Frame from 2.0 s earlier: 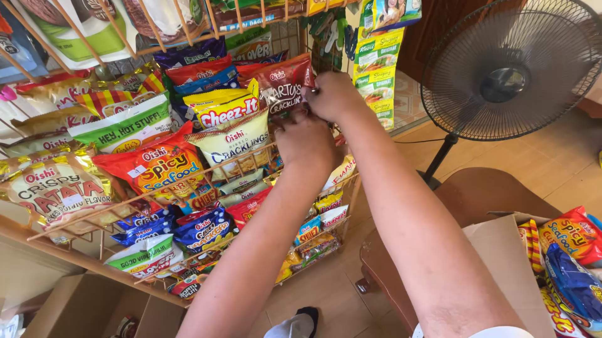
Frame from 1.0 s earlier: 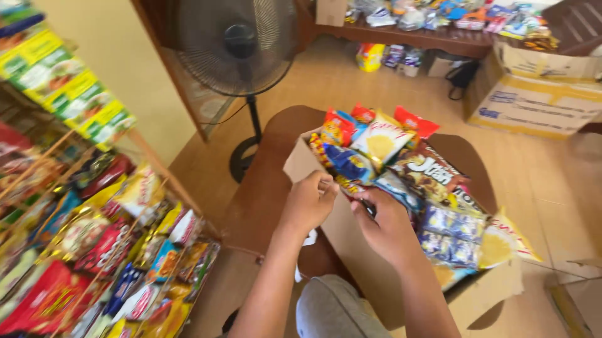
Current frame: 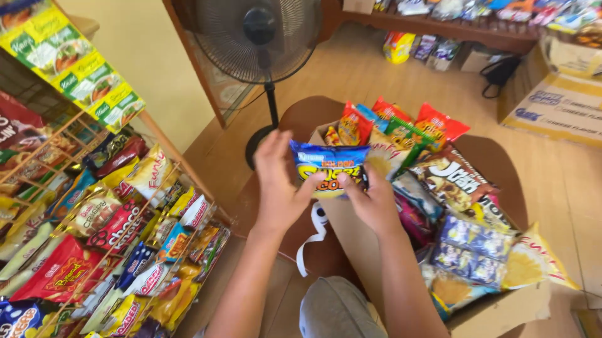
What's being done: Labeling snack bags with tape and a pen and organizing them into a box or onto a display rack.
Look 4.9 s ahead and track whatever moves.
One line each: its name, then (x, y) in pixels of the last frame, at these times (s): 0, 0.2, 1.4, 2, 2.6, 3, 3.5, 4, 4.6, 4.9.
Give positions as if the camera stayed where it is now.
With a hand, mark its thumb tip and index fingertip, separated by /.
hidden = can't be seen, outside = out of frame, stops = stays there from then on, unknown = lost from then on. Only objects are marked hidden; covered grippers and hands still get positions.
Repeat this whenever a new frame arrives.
blue and yellow Golden Sweet Corn snack bag: (329, 170) (285, 196) (246, 207) (241, 205) (233, 200) stops
white label tape roll with blue core: (320, 215) (318, 214) (309, 212) (308, 213) (257, 206) (260, 199) (257, 208) (254, 210) (255, 219) (254, 215)
black pen: (364, 178) (318, 191) (320, 203) (308, 210) (283, 209) (290, 193) (280, 191) (276, 193) (276, 197) (279, 200)
left hand: (325, 179)/(301, 140) (284, 204)/(259, 184) (292, 230)/(290, 226) (291, 230)/(290, 226) (252, 215)/(255, 205) (266, 231)/(270, 211) (267, 225)/(254, 208) (270, 224)/(255, 199) (257, 219)/(256, 199) (255, 212)/(258, 202)
right hand: (341, 177)/(348, 168) (299, 195)/(308, 191) (320, 218)/(322, 215) (310, 224)/(314, 217) (271, 218)/(268, 209) (277, 203)/(276, 202) (268, 201)/(278, 206) (263, 207)/(271, 208) (265, 213)/(272, 216) (266, 217)/(267, 213)

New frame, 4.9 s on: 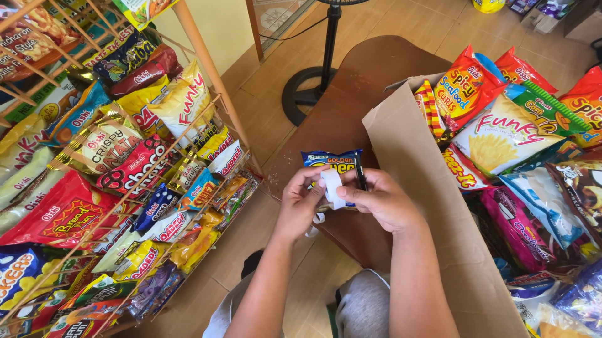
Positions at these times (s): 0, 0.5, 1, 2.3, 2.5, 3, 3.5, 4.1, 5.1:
white label tape roll with blue core: (332, 188) (335, 194) (331, 187) (336, 199) (336, 190) (333, 190) (328, 191) (339, 170) (343, 170)
black pen: (360, 174) (352, 175) (352, 177) (356, 170) (357, 163) (353, 165) (354, 170) (366, 163) (361, 160)
left hand: (324, 182)/(329, 169) (329, 195)/(323, 160) (324, 185)/(329, 168) (328, 202)/(331, 174) (334, 202)/(331, 171) (336, 200)/(330, 172) (320, 186)/(327, 176) (319, 185)/(334, 180) (341, 184)/(334, 170)
right hand: (341, 191)/(341, 186) (342, 191)/(341, 191) (335, 190)/(335, 190) (351, 181)/(342, 188) (352, 171)/(343, 183) (346, 172)/(339, 185) (341, 187)/(343, 187) (346, 182)/(343, 175) (355, 166)/(347, 174)

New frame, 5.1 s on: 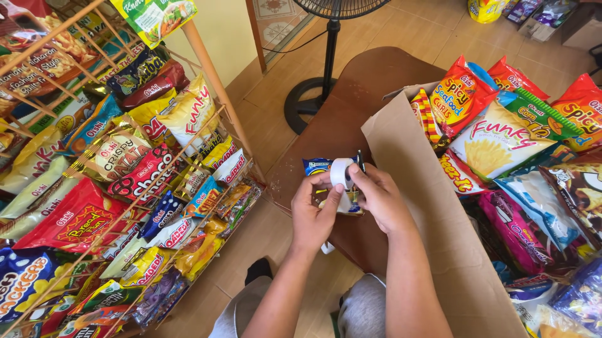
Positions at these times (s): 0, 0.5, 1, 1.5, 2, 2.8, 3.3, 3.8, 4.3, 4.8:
white label tape roll with blue core: (342, 174) (343, 175) (338, 177) (347, 177) (356, 174) (354, 174) (347, 174) (341, 180) (347, 179) (347, 188)
black pen: (360, 164) (366, 170) (372, 166) (371, 163) (383, 161) (379, 160) (370, 166) (382, 166) (377, 179) (379, 179)
left hand: (341, 187)/(334, 174) (335, 189)/(331, 172) (330, 185)/(326, 175) (336, 188)/(334, 173) (335, 189)/(334, 175) (343, 194)/(343, 180) (344, 192)/(340, 178) (349, 196)/(341, 184) (362, 207)/(346, 185) (342, 191)/(345, 170)
right hand: (354, 170)/(347, 178) (347, 182)/(346, 178) (344, 182)/(361, 169) (354, 175)/(351, 173) (369, 172)/(365, 168) (374, 168)/(356, 167) (369, 162)/(350, 170) (364, 173)/(364, 176) (353, 191)/(350, 179) (351, 195)/(347, 188)

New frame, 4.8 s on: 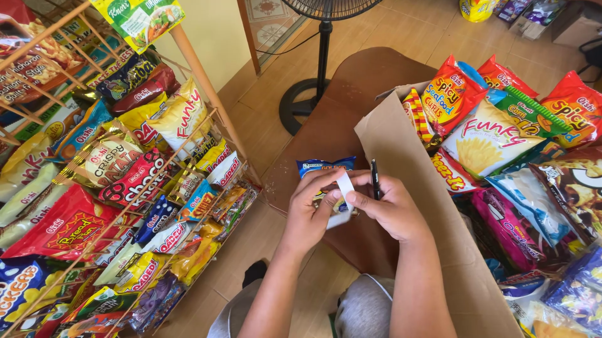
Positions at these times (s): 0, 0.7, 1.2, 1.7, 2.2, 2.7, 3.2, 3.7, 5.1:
black pen: (375, 179) (367, 185) (366, 189) (379, 185) (378, 180) (365, 186) stops
left hand: (339, 192)/(341, 170) (342, 198)/(339, 172) (342, 198)/(339, 174) (342, 200)/(340, 172) (337, 191)/(335, 176) (338, 195)/(335, 187) (337, 196)/(335, 191) (331, 197)/(336, 178) (335, 199)/(338, 189)

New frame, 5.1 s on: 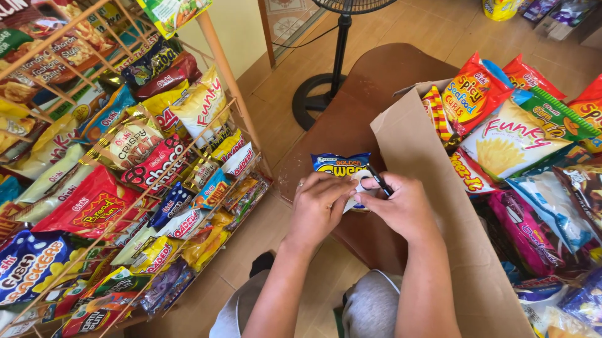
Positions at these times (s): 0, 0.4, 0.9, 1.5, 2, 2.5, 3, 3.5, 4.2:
blue and yellow Golden Sweet Corn snack bag: (340, 170) (340, 170) (340, 170) (340, 170) (340, 170) (340, 170) (340, 170) (340, 170) (340, 185)
white label tape roll with blue core: (365, 184) (363, 183) (366, 182) (398, 170) (383, 181) hidden hidden hidden (382, 178)
black pen: (379, 180) (376, 181) (379, 178) (414, 165) (384, 170) (360, 174) (361, 177) (369, 168) (357, 182)
left hand: (349, 194)/(353, 184) (351, 191)/(350, 183) (345, 193)/(351, 182) (343, 188)/(341, 183) (336, 187)/(334, 184) (335, 188)/(336, 180) (337, 185)/(337, 181) (326, 189)/(328, 173) (336, 197)/(330, 190)
right hand: (358, 197)/(363, 186) (357, 197)/(360, 187) (358, 196)/(364, 186) (393, 177)/(402, 171) (376, 190)/(383, 182) (345, 184)/(346, 177) (346, 191)/(346, 174) (357, 180)/(356, 169) (349, 199)/(348, 168)

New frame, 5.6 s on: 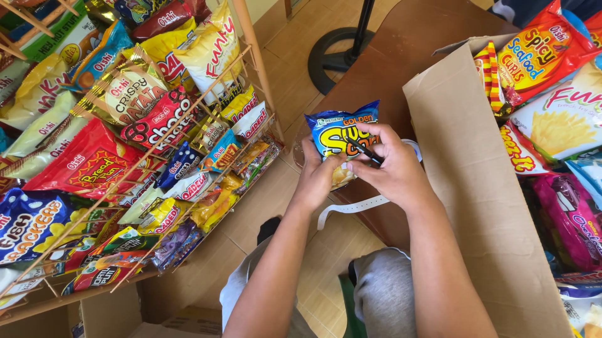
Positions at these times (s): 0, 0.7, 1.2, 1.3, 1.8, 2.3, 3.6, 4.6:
blue and yellow Golden Sweet Corn snack bag: (344, 141) (334, 140) (328, 143) (330, 144) (332, 145) (332, 143) (359, 148) (364, 149)
black pen: (363, 150) (363, 138) (359, 145) (360, 144) (360, 144) (361, 143) (401, 125) (427, 175)
left hand: (338, 155)/(326, 135) (334, 154)/(321, 135) (326, 149)/(314, 133) (323, 145)/(315, 136) (324, 145)/(316, 135) (325, 146)/(318, 139) (367, 182)/(338, 139) (374, 199)/(361, 135)
right hand: (349, 166)/(355, 127) (342, 164)/(355, 128) (338, 165)/(345, 132) (333, 169)/(348, 132) (334, 169)/(352, 134) (333, 169)/(353, 134) (384, 137)/(391, 127) (393, 159)/(383, 173)

